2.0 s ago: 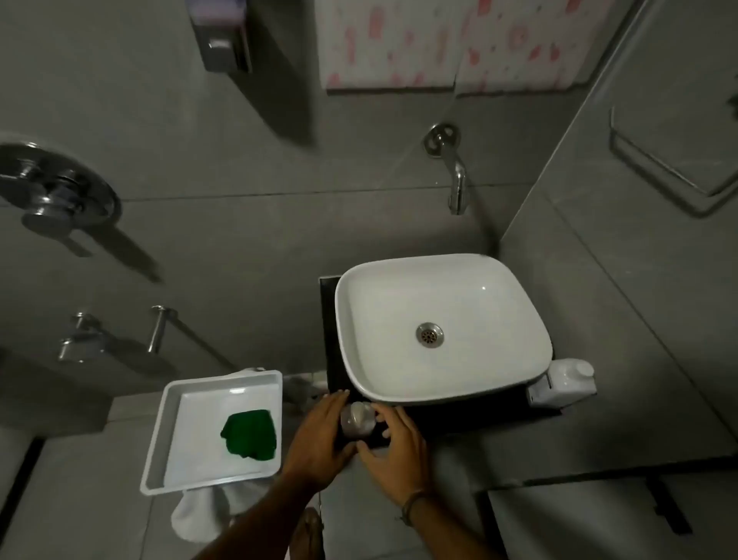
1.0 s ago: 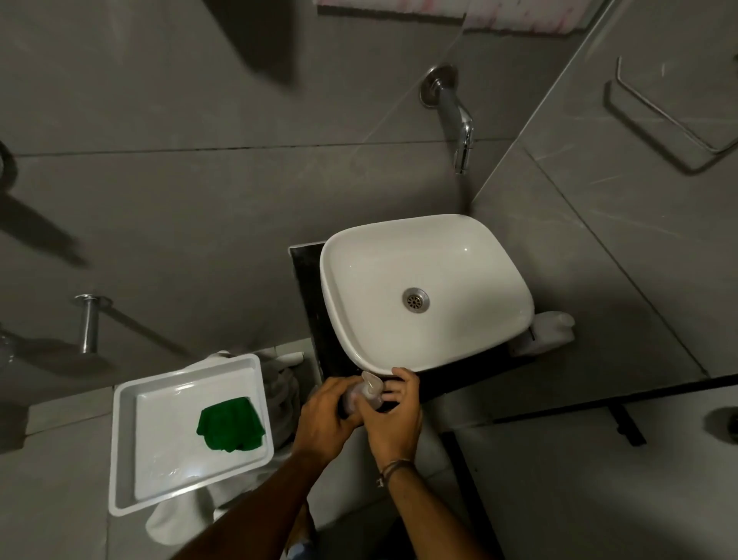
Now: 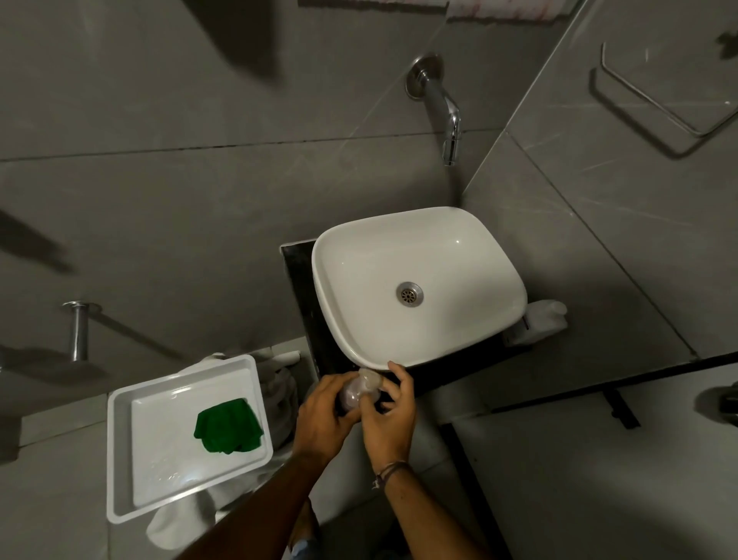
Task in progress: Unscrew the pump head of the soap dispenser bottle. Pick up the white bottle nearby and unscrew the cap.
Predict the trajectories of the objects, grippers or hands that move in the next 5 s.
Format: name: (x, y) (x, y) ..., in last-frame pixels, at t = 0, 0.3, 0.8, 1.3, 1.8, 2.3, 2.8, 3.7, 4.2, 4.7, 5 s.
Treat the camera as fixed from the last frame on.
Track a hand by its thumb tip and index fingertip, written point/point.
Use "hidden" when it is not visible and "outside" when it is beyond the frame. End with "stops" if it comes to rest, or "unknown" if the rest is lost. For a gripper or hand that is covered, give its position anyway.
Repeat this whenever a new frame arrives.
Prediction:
pump head with tube: (369, 381) (376, 381) (440, 386) (417, 372) stops
white plastic bottle: (536, 323) (536, 323) (536, 323) (536, 323) (536, 323) (543, 323) (537, 322) (580, 324) (567, 323) (554, 314) (564, 308)
small white bottle cap: (558, 309) (558, 309) (558, 309) (558, 309) (558, 309) (561, 310) (552, 313) (637, 303) (627, 302) (632, 292) (659, 268)
left hand: (366, 406)/(358, 376) (370, 408)/(359, 378) (364, 416)/(356, 378) (366, 416)/(357, 378) (407, 435)/(377, 374) (555, 345)/(540, 310) (568, 339)/(542, 302) (638, 348)/(616, 298) (624, 345)/(593, 293) (609, 329)/(566, 294) (609, 335)/(612, 290)
right hand: (360, 395)/(389, 363) (366, 392)/(392, 368) (442, 382)/(444, 382) (413, 369)/(418, 376) (422, 375)/(424, 385) (542, 350)/(569, 340) (549, 348)/(559, 322) (632, 332)/(610, 279) (618, 323)/(595, 285) (613, 318)/(590, 276) (635, 294)/(638, 251)

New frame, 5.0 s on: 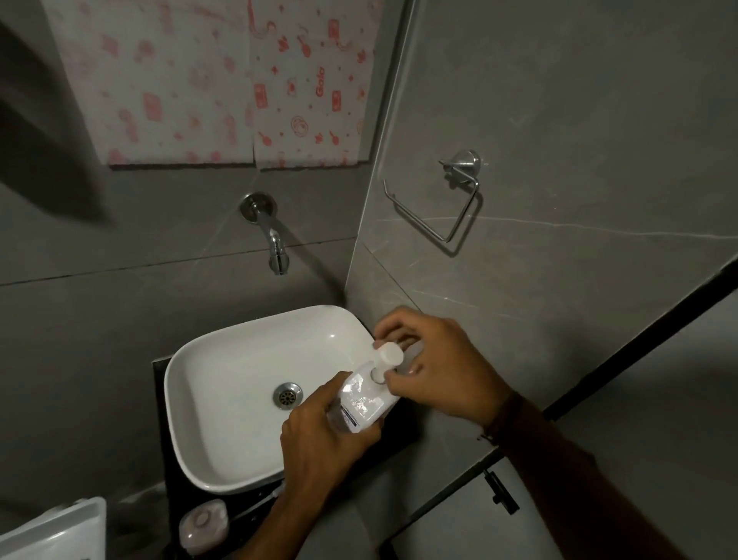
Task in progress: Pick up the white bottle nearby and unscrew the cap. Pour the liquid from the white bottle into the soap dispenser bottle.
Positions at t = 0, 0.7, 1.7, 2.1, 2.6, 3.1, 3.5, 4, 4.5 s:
clear soap dispenser bottle: (203, 525) (203, 525) (203, 525) (203, 525) (168, 527) (101, 432) (92, 417) (71, 411) (58, 414)
white plastic bottle: (364, 397) (325, 467) (309, 473) (291, 505) (253, 482) (179, 347) (191, 303) (187, 286) (185, 280)
small white bottle cap: (390, 354) (353, 449) hidden hidden hidden (347, 460) stops
left hand: (386, 420)/(369, 377) (344, 499)/(316, 449) (326, 520)/(278, 444) outside/(183, 499) (185, 549)/(162, 500) (122, 459)/(77, 396) (111, 447)/(66, 383) (92, 441)/(52, 373) (88, 444)/(32, 382)
right hand: (382, 380)/(376, 341) (351, 454)/(363, 435) (283, 504)/(311, 449) (260, 529)/(296, 476) (218, 516)/(265, 437) (157, 391)/(146, 311) (181, 337)/(124, 291) (176, 331)/(113, 282) (176, 330)/(107, 283)

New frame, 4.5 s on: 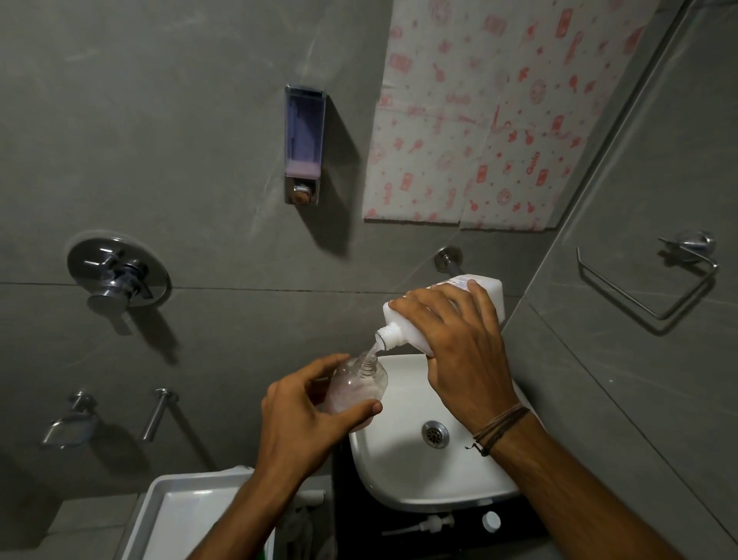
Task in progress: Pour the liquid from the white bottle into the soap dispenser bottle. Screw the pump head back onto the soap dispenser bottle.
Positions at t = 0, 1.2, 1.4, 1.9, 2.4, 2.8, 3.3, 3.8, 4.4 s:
clear soap dispenser bottle: (355, 388) (362, 393) (364, 393) (369, 397) (378, 400) (412, 458) (473, 488) (457, 488) (377, 495)
white plastic bottle: (444, 312) (460, 308) (462, 308) (469, 309) (455, 347) (488, 473) (576, 503) (574, 491) (564, 497)
left hand: (382, 415)/(357, 361) (392, 422)/(369, 371) (394, 423)/(371, 371) (399, 427)/(372, 373) (406, 433)/(379, 378) (439, 496)/(416, 433) (496, 536)/(481, 472) (480, 539)/(473, 480) (391, 534)/(380, 476)
right hand: (432, 348)/(402, 304) (445, 341)/(417, 304) (446, 342)/(418, 304) (455, 339)/(423, 306) (448, 369)/(432, 321) (466, 480)/(506, 447) (553, 500)/(604, 507) (555, 497)/(585, 507) (443, 520)/(459, 531)

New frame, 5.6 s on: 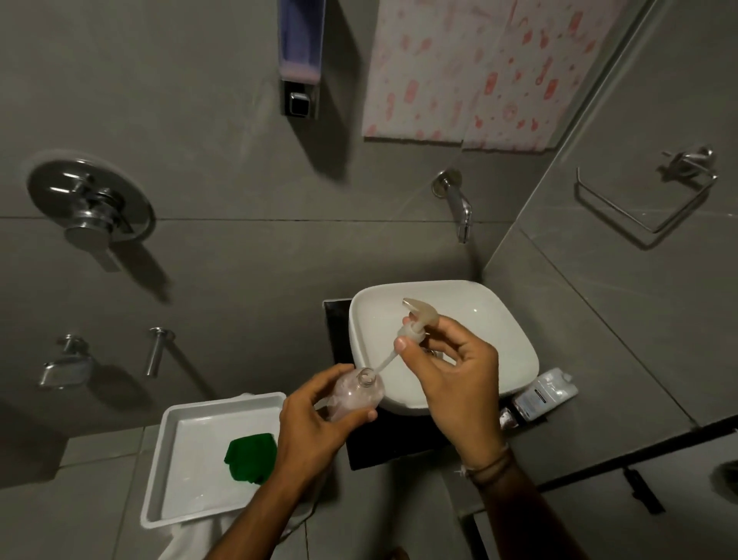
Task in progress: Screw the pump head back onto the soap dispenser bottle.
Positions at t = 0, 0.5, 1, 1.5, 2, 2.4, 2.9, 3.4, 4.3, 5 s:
clear soap dispenser bottle: (355, 394) (343, 389) (341, 384) (343, 378) (346, 378) (350, 378) (355, 378) (356, 383) (355, 392) (370, 436)
pump head with tube: (413, 328) (362, 359) (358, 350) (352, 349) (363, 350) (370, 343) (383, 352) (374, 359) (368, 378) (376, 428)
left hand: (376, 411)/(353, 364) (365, 404)/(344, 359) (362, 397)/(341, 353) (358, 395)/(340, 349) (363, 396)/(344, 350) (366, 396)/(348, 348) (373, 398)/(357, 349) (370, 399)/(357, 350) (370, 412)/(356, 364) (377, 458)/(366, 421)
right hand: (403, 342)/(411, 313) (346, 379)/(357, 351) (348, 379)/(369, 317) (347, 378)/(370, 308) (349, 379)/(371, 309) (354, 372)/(375, 310) (358, 370)/(381, 307) (372, 381)/(361, 322) (368, 429)/(374, 351) (380, 455)/(383, 422)

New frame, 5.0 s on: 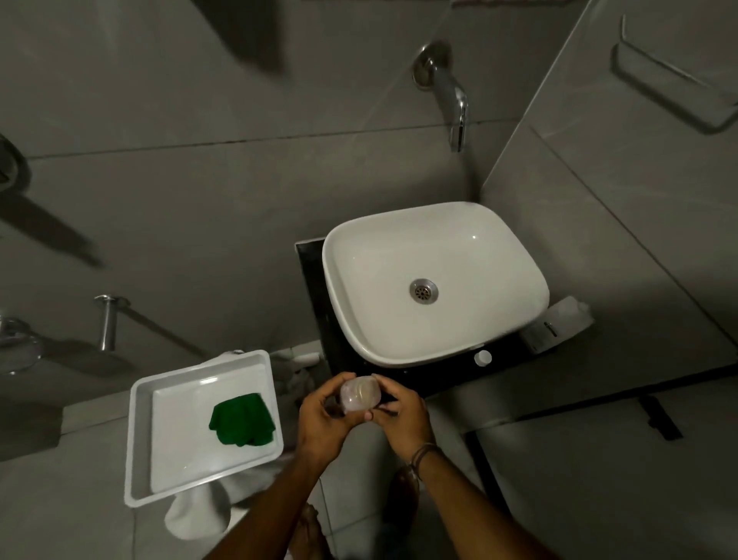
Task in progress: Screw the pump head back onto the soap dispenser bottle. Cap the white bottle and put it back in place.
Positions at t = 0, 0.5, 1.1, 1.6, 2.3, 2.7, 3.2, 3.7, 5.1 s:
white plastic bottle: (557, 324) (557, 324) (557, 324) (562, 318) (567, 329) (610, 312) (637, 288) (640, 291) (626, 322)
small white bottle cap: (483, 358) (483, 358) (483, 358) (494, 357) (543, 348) (653, 273) (726, 236) outside (658, 298)
left hand: (369, 420)/(354, 381) (377, 414)/(351, 368) (492, 409)/(484, 380) (495, 379)/(499, 366) (551, 356)/(545, 344) (656, 281)/(657, 261) (727, 257)/outside outside (671, 319)/(648, 281)
right hand: (372, 416)/(373, 379) (373, 415)/(380, 375) (518, 382)/(555, 363) (546, 330)/(579, 317) (542, 341)/(580, 322) (585, 318)/(619, 294) (604, 300)/(649, 261) (615, 301)/(657, 264) (592, 339)/(638, 310)

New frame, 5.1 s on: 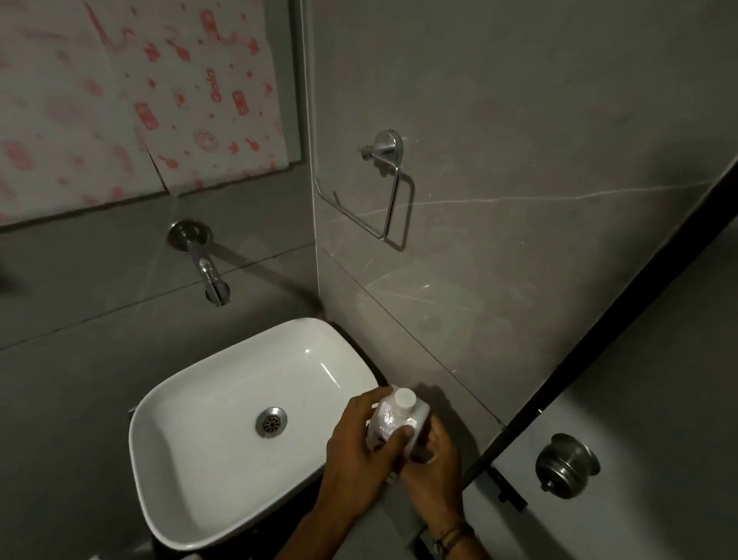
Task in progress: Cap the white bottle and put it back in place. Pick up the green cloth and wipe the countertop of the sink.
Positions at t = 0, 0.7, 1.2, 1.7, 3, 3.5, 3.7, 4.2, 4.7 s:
white plastic bottle: (397, 426) (91, 514) outside outside outside outside outside hidden hidden
small white bottle cap: (404, 400) (75, 493) outside outside outside outside outside hidden hidden
green cloth: outside outside outside outside outside outside outside (378, 457) (390, 430)
left hand: (406, 424)/(388, 388) (99, 536)/(58, 473) outside outside outside outside outside (357, 517)/(338, 465) (355, 484)/(334, 444)
right hand: (383, 448)/(407, 409) outside/(116, 472) outside outside outside outside outside (399, 477)/(384, 436) (382, 461)/(367, 440)

